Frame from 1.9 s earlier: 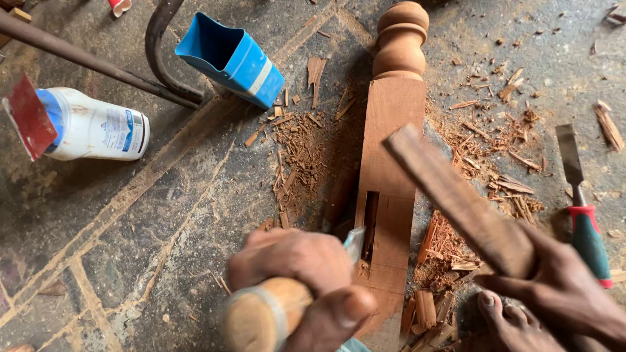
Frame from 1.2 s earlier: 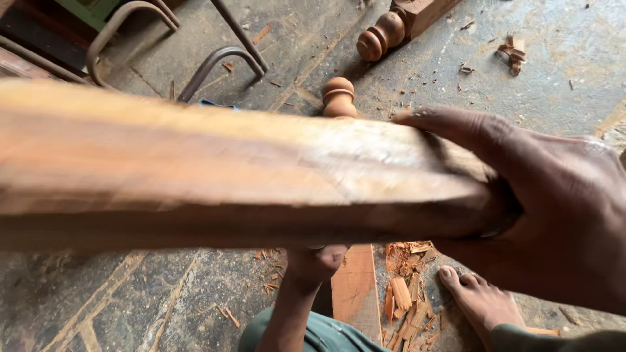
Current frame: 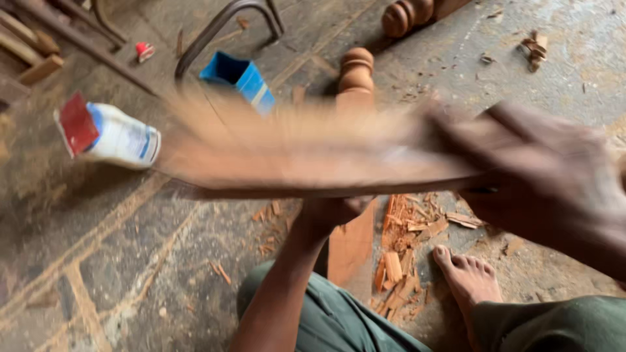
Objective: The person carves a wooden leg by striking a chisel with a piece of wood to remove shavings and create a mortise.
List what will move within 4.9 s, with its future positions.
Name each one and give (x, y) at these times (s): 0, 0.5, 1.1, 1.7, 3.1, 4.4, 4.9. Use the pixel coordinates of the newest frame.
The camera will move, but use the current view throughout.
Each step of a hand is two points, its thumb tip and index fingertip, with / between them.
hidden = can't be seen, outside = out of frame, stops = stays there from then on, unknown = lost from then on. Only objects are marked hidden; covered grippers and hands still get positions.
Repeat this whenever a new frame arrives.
thick wooden stick mallet: (381, 156) (414, 138) (419, 120) (541, 76) (445, 87) (422, 214) (470, 189)
wide chisel with metal-ringed wooden handle: hidden hidden (351, 170) (330, 168) (342, 185) (307, 189) (346, 197)
left hand: (360, 177)/(363, 180) (365, 162)/(364, 170) (368, 159)/(363, 172) (358, 152)/(349, 176) (370, 175)/(358, 178) (347, 172)/(338, 192) (379, 179)/(364, 199)
right hand: (446, 179)/(426, 106) (453, 162)/(435, 95) (463, 172)/(442, 117) (458, 273)/(445, 243) (456, 166)/(423, 111) (426, 258)/(445, 213) (467, 280)/(473, 245)

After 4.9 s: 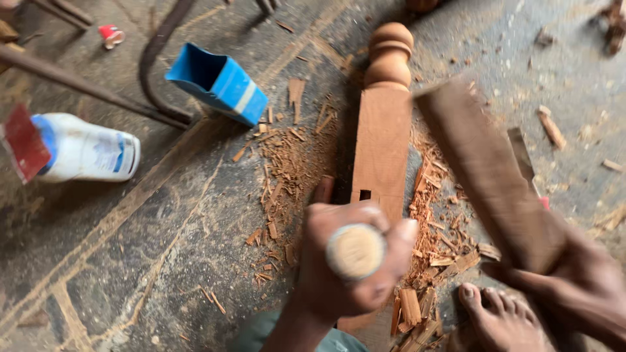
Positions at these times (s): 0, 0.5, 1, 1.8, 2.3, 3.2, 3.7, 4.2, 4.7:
thick wooden stick mallet: (499, 191) outside outside (553, 154) outside outside (542, 137) (528, 122) (583, 119)
wide chisel with metal-ringed wooden handle: (356, 248) (350, 322) (352, 322) (336, 334) (321, 345) outside outside outside outside
left hand: (400, 227)/(379, 252) (437, 199)/(430, 197) (444, 178)/(431, 178) (445, 182)/(430, 184) (411, 157)/(405, 168) (418, 130)/(410, 146) (393, 104)/(385, 112) (414, 142)/(406, 147) (408, 156)/(405, 164)
right hand: (490, 294)/(499, 255) (579, 177)/(589, 123) (470, 254)/(464, 219) (595, 207)/(610, 161) (483, 264)/(480, 234) (458, 270)/(461, 235) (585, 212)/(618, 144) (596, 199)/outside (562, 229)/(579, 176)

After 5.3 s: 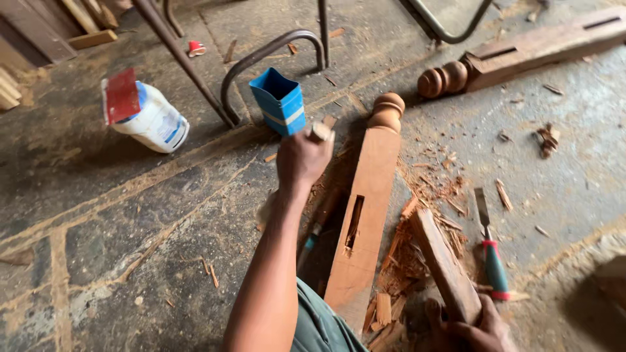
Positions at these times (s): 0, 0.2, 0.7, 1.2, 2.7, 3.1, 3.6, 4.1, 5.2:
thick wooden stick mallet: (450, 272) (450, 272) (448, 271) (448, 270) (509, 176) (489, 209) (448, 284) (453, 283) (564, 257)
wide chisel with metal-ringed wooden handle: (298, 166) (273, 207) (275, 225) stops
narrow chisel with reddish-brown wooden handle: (316, 231) (316, 231) (325, 190) (334, 149) (401, 178) (385, 166) (368, 159) (372, 185) (379, 183)
left hand: (327, 132)/(321, 145) (318, 172)/(293, 168) (343, 201)/(324, 184) (351, 148)/(343, 143) (420, 169)/(410, 172) (401, 142)/(398, 153) (400, 146)/(401, 152) (400, 171)/(396, 185) (402, 179)/(388, 192)
right hand: (443, 320)/(460, 285) (441, 316)/(459, 282) (441, 315)/(462, 283) (441, 314)/(462, 281) (534, 235)/(583, 203) (486, 263)/(495, 235) (447, 330)/(464, 297) (450, 323)/(473, 294) (524, 274)/(537, 228)

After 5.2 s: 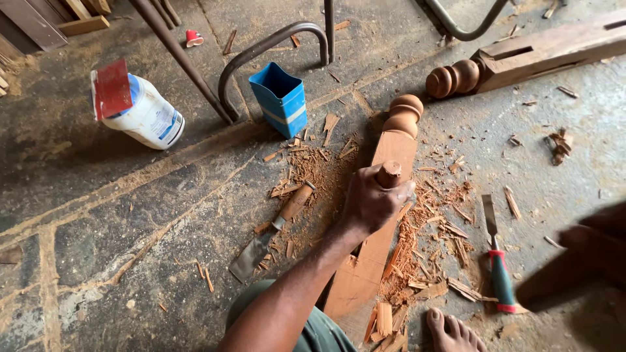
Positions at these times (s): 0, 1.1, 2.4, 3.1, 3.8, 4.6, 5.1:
thick wooden stick mallet: (572, 269) (438, 284) (450, 306) (502, 225) (571, 210) hidden hidden
narrow chisel with reddish-brown wooden handle: (383, 188) (358, 199) (384, 204) (388, 192) (391, 181) (406, 193) (397, 185)
left hand: (407, 184)/(393, 197) (390, 181)/(379, 196) (425, 199)/(403, 211) (436, 193)/(421, 189) (423, 178)/(409, 188) (428, 191)/(422, 198) (421, 179)/(414, 183)
right hand: (529, 284)/(546, 238) (447, 331)/(463, 292) (462, 339)/(474, 311) (445, 319)/(447, 290) (429, 317)/(429, 292) (435, 318)/(448, 299) (427, 315)/(434, 295)

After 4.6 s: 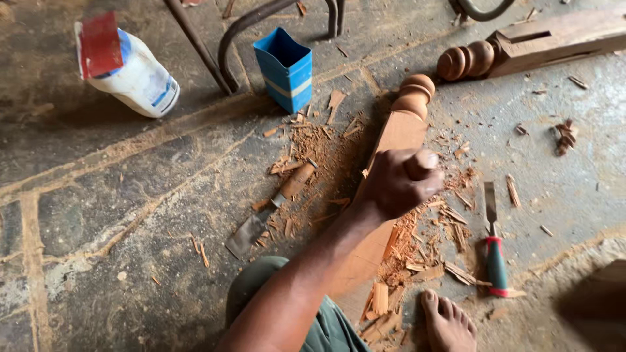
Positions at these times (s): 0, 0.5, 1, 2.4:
thick wooden stick mallet: hidden hidden (619, 235) (458, 256)
narrow chisel with reddish-brown wooden handle: (411, 176) (403, 167) (387, 150) (340, 134)
left hand: (434, 175)/(426, 181) (428, 162)/(420, 166) (427, 137)/(411, 151) (365, 108)/(357, 121)
right hand: (424, 299)/(437, 282) (416, 296)/(424, 278) (419, 293)/(425, 273) (415, 169)/(420, 144)

